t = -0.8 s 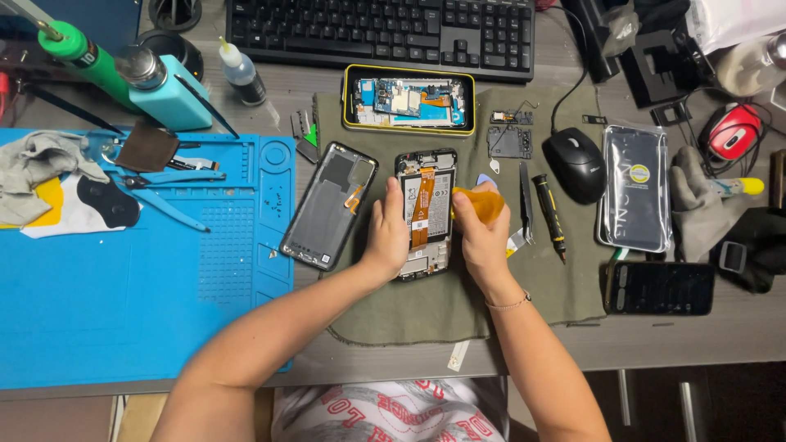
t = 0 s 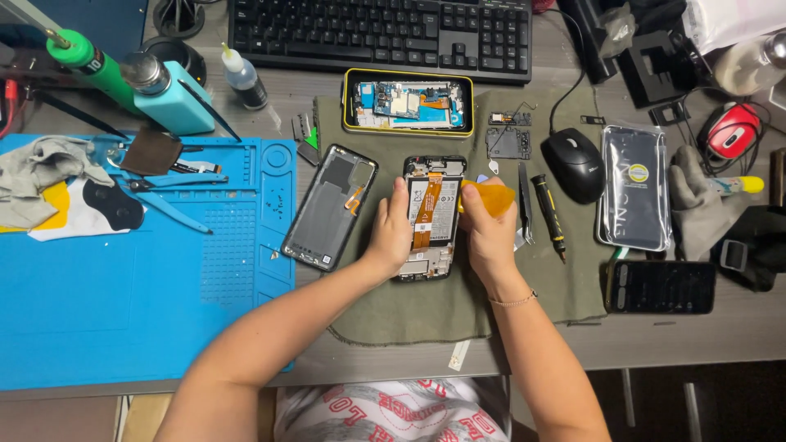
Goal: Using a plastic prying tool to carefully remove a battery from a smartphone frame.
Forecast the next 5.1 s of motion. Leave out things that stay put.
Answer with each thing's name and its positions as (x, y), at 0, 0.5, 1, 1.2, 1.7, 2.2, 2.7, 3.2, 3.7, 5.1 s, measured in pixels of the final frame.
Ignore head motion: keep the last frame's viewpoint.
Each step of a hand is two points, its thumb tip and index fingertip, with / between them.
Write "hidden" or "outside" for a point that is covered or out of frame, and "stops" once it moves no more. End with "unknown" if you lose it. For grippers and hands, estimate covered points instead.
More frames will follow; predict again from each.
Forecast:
opened smartphone frame with battery: (430, 217) (425, 214) (424, 210) (422, 209) (421, 209) (409, 195) (398, 190) (399, 191) (402, 192) (400, 182)
yellow plastic prying card: (490, 198) (494, 196) (496, 193) (502, 194) (496, 195) (476, 203) (459, 211) (453, 210) (454, 211) (451, 216)
left hand: (396, 186)/(401, 188) (387, 182)/(397, 178) (388, 173)/(399, 171) (391, 168)/(398, 167) (387, 169)/(394, 163) (375, 164)/(417, 156) (358, 167)/(401, 155) (359, 169)/(402, 156) (366, 168)/(410, 159) (362, 156)/(413, 151)
right hand: (467, 188)/(471, 195) (477, 185)/(482, 187) (481, 182)/(477, 175) (491, 183)/(478, 169) (484, 191)/(485, 164) (467, 196)/(465, 191) (449, 208)/(448, 204) (443, 209)/(440, 202) (440, 202)/(437, 197) (448, 208)/(449, 205)

